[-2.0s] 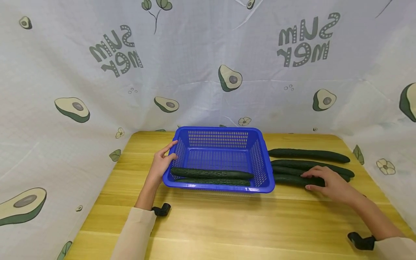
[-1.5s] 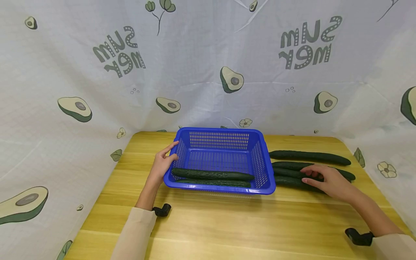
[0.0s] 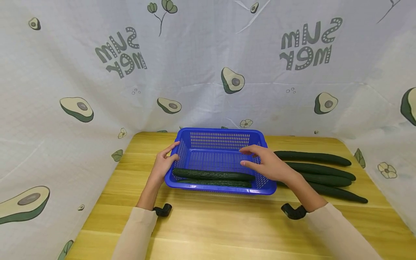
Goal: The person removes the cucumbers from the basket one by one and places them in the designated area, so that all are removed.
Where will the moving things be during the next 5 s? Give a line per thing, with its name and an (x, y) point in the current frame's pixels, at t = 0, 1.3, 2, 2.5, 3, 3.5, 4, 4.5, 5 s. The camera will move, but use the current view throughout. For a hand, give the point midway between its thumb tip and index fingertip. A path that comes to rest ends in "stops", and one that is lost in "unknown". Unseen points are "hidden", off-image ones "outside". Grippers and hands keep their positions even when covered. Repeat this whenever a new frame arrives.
dark green cucumber: (214, 175) (213, 175) (213, 176) (213, 175) (215, 164) (220, 159) (233, 154) (254, 154) (275, 158)
right hand: (249, 158) (219, 176) (221, 177) (222, 176) (224, 165) (227, 160) (242, 155) (265, 155) (286, 159)

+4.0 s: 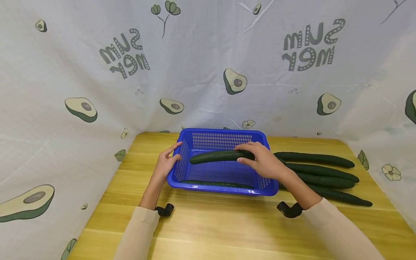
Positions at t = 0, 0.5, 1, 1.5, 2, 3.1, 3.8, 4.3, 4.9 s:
dark green cucumber: (235, 155) (256, 155) (277, 159) (299, 167) (320, 177) (328, 197) (326, 200) stops
right hand: (244, 155) (267, 155) (288, 160) (311, 168) (333, 179) (333, 197) (331, 203) (325, 194) (292, 173)

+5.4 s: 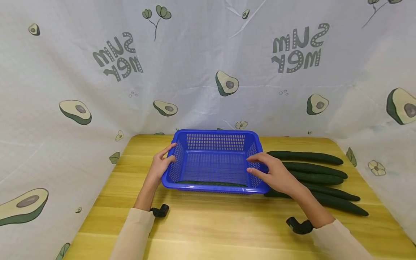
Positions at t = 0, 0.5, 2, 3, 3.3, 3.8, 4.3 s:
dark green cucumber: (211, 183) (211, 183) (213, 181) (221, 166) (228, 162) (250, 161) (273, 165)
right hand: (256, 167) (234, 169) (225, 184) (234, 166) (241, 163) (264, 162) (289, 167)

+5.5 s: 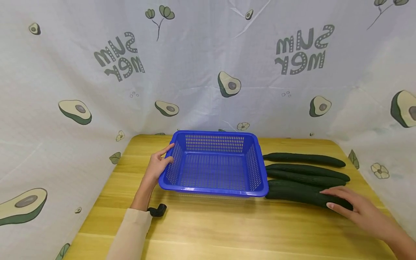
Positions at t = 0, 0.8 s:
dark green cucumber: (315, 196) (309, 209)
right hand: (333, 201) (324, 212)

